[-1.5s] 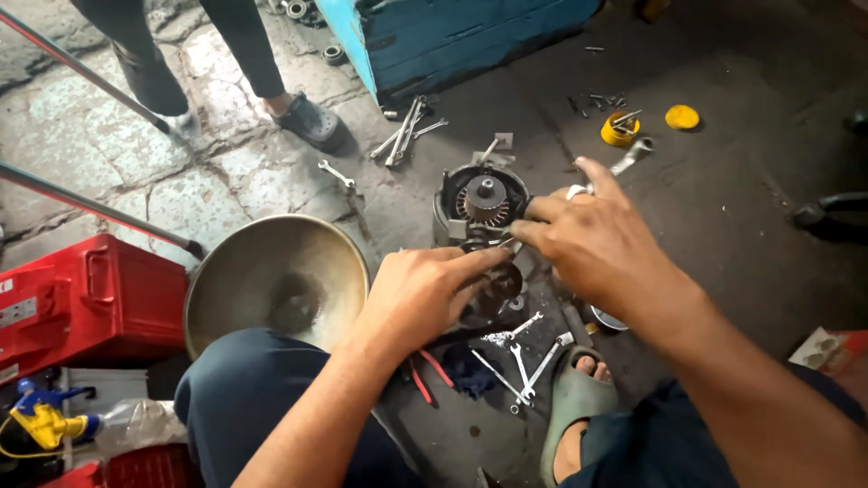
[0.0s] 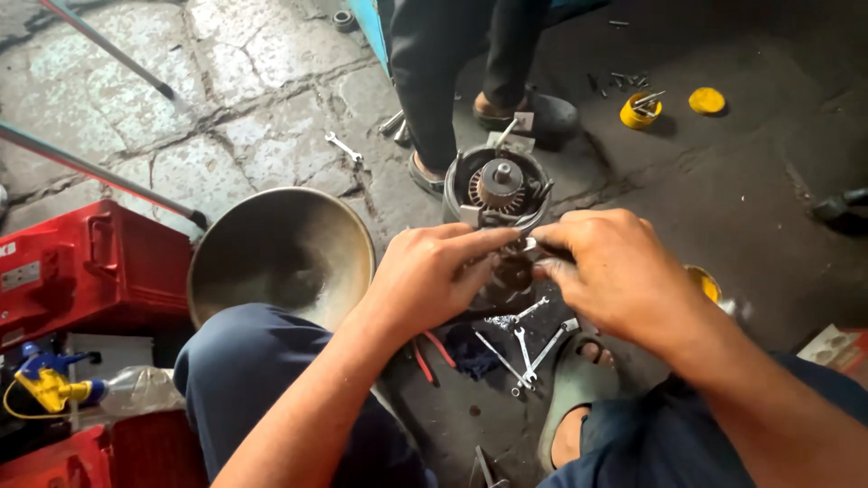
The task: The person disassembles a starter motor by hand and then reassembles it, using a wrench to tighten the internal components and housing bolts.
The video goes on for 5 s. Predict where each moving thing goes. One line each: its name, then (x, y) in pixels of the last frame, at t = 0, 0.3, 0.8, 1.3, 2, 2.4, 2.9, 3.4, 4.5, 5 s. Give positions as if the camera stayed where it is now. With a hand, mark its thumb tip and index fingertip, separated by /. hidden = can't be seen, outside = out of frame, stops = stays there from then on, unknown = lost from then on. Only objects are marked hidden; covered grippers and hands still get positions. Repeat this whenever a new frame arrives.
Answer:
long offset ring wrench: (627, 275) (616, 279) (583, 354) (643, 169) (576, 350) (521, 364) (623, 273) (565, 345) (624, 189) (508, 359)
starter motor: (499, 224) (497, 223) (503, 221) (496, 223) (504, 234) (506, 233) (502, 229) (505, 225) (509, 223) (468, 226)
left hand: (496, 264)/(518, 229) (500, 263)/(514, 236) (507, 262)/(524, 223) (505, 260)/(513, 213) (514, 267)/(509, 256) (498, 275)/(522, 246) (506, 282)/(525, 260) (507, 271)/(527, 245) (507, 282)/(537, 253) (482, 272)/(508, 262)
right hand: (544, 262)/(539, 236) (543, 246)/(548, 244) (535, 243)/(533, 283) (571, 212)/(565, 200) (534, 248)/(541, 286) (525, 254)/(514, 288) (534, 260)/(542, 268) (538, 290)/(529, 297) (592, 238)/(558, 222) (515, 302)/(514, 314)

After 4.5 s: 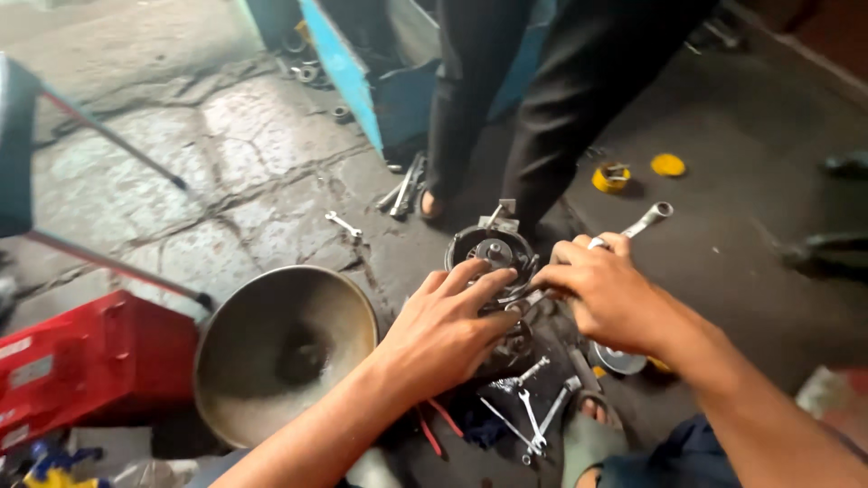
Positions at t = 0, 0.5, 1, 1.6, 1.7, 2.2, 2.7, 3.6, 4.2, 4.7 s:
long offset ring wrench: (591, 253) (504, 417) (490, 396) (608, 306) (602, 282) (540, 383) (495, 399) (521, 406) (576, 266) (611, 310)
starter motor: (494, 291) (458, 297) (492, 290) (498, 296) (494, 294) (483, 302) (490, 298) (491, 295) stops
left hand: (496, 345)/(521, 317) (473, 337)/(496, 327) (501, 348)/(500, 339) (499, 348)/(519, 319) (497, 342)/(517, 316) (476, 335)/(510, 316) (498, 298)/(489, 226) (502, 312)/(462, 215) (507, 323)/(474, 217) (494, 312)/(485, 303)
right hand: (569, 297)/(538, 285) (506, 362)/(507, 372) (500, 345)/(486, 370) (551, 323)/(549, 323) (552, 310)/(543, 300) (523, 347)/(519, 355) (508, 336)/(502, 363) (514, 344)/(512, 373) (564, 297)/(534, 278) (550, 307)/(537, 288)

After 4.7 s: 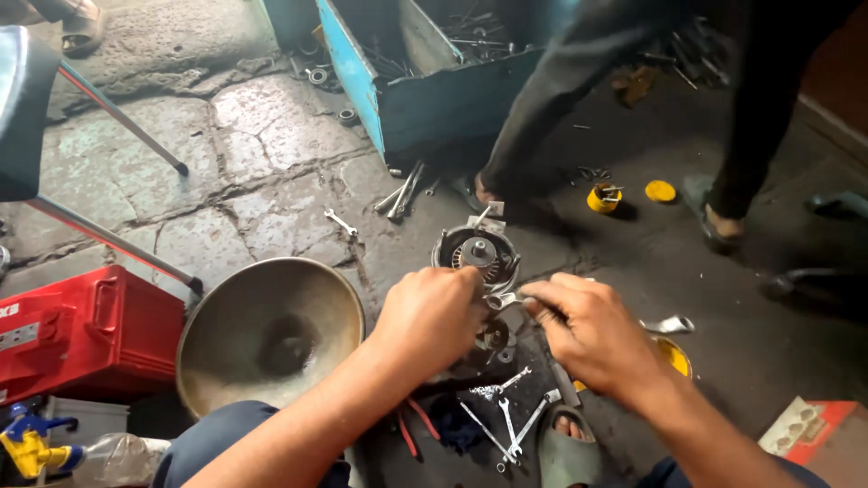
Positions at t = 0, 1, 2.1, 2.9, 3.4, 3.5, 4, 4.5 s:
long offset ring wrench: (591, 313) (561, 262) (516, 403) (600, 313) stops
left hand: (475, 308)/(466, 299) (480, 330)/(483, 321) (464, 313)/(487, 308) (492, 315)/(494, 306) (497, 310)/(500, 299) (493, 305)/(495, 297) (488, 314)/(482, 288) (489, 323)/(481, 286)
right hand: (531, 306)/(520, 287) (549, 299)/(510, 273) (501, 337)/(492, 347) (551, 318)/(548, 316) (562, 320)/(566, 315) (560, 320)/(563, 315) (551, 312)/(558, 313) (550, 309)/(555, 308)

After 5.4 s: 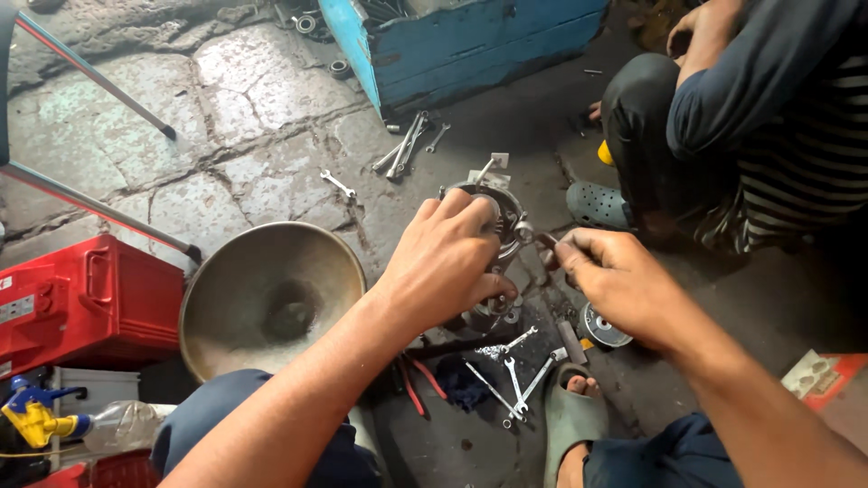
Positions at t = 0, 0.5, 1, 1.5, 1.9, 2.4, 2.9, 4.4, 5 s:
long offset ring wrench: (576, 278) (573, 273) (578, 298) (569, 303) (567, 302) (561, 307) (519, 314) (626, 381) (589, 376)
left hand: (506, 298)/(494, 263) (490, 292)/(516, 264) (491, 239)/(491, 212) (479, 267)/(479, 262) (494, 261)/(490, 257) (490, 258)/(493, 257) (492, 266)/(500, 276) (426, 321)/(427, 317) (424, 311)/(414, 306)
right hand: (559, 252)/(561, 269) (551, 249)/(543, 272) (532, 268)/(532, 275) (521, 274)/(528, 283) (520, 266)/(540, 281) (526, 270)/(540, 282) (497, 312)/(498, 314) (576, 414)/(558, 403) (601, 402)/(578, 388)

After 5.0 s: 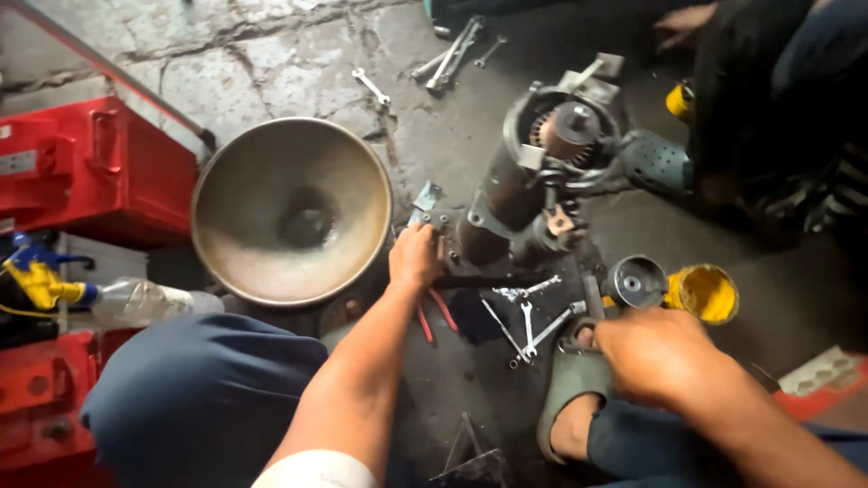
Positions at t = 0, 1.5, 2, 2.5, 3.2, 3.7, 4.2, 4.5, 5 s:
long offset ring wrench: (631, 339) hidden hidden hidden (591, 281) stops
starter motor: (542, 174) hidden hidden hidden (590, 209) (590, 209) (576, 221) (584, 218) (591, 224)
open-ended wrench: (490, 52) hidden (474, 90) (436, 93) (701, 414) (715, 311) (680, 283) (645, 261) (661, 237)
left hand: (442, 244)/(432, 238) (494, 95)/(493, 82) (487, 107)/(486, 114) (440, 100)/(436, 93) (553, 419)/(551, 373) (622, 279)/(582, 178) (566, 283)/(574, 165) (566, 278)/(573, 156) (581, 277)/(556, 193)

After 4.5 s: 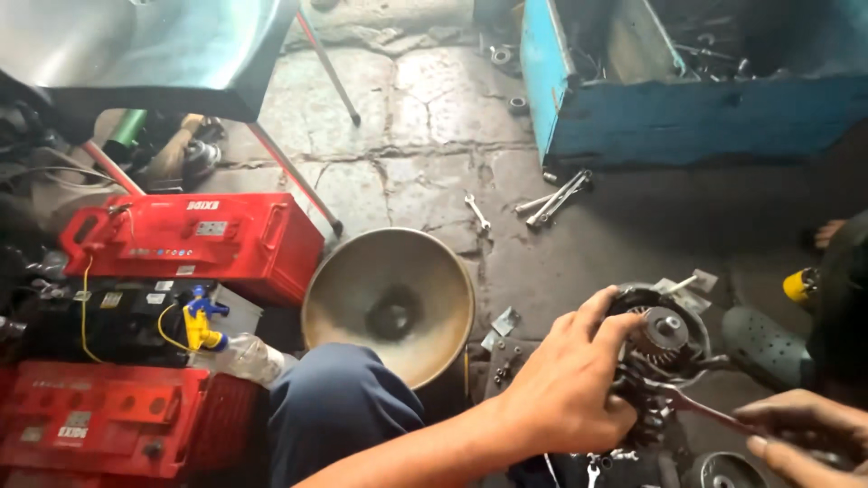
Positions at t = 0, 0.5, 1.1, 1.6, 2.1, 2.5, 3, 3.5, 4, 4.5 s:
starter motor: (644, 359) (656, 364) (659, 355) (646, 348) (647, 349) (643, 345) (650, 341) (643, 339) stops
open-ended wrench: (712, 415) (752, 395) (773, 378) (752, 383) (739, 376) (721, 363) (732, 376) (767, 392) (745, 399) (730, 386)
left hand: (618, 406)/(636, 310) (638, 410)/(625, 330) (642, 422)/(643, 329) (673, 457)/(638, 312) (675, 458)/(635, 313) (674, 458)/(636, 310) (682, 441)/(629, 297) (674, 435)/(624, 295) (663, 428)/(624, 284) (656, 437)/(631, 289)
right hand: (757, 452)/(739, 416) (861, 113)/(831, 111) (826, 356)/(823, 357) (800, 368)/(790, 363) (773, 360)/(764, 354) (750, 342)/(742, 329) (772, 364)/(770, 385) (853, 413)/(828, 405) (799, 420)/(769, 400) (776, 388)/(755, 368)

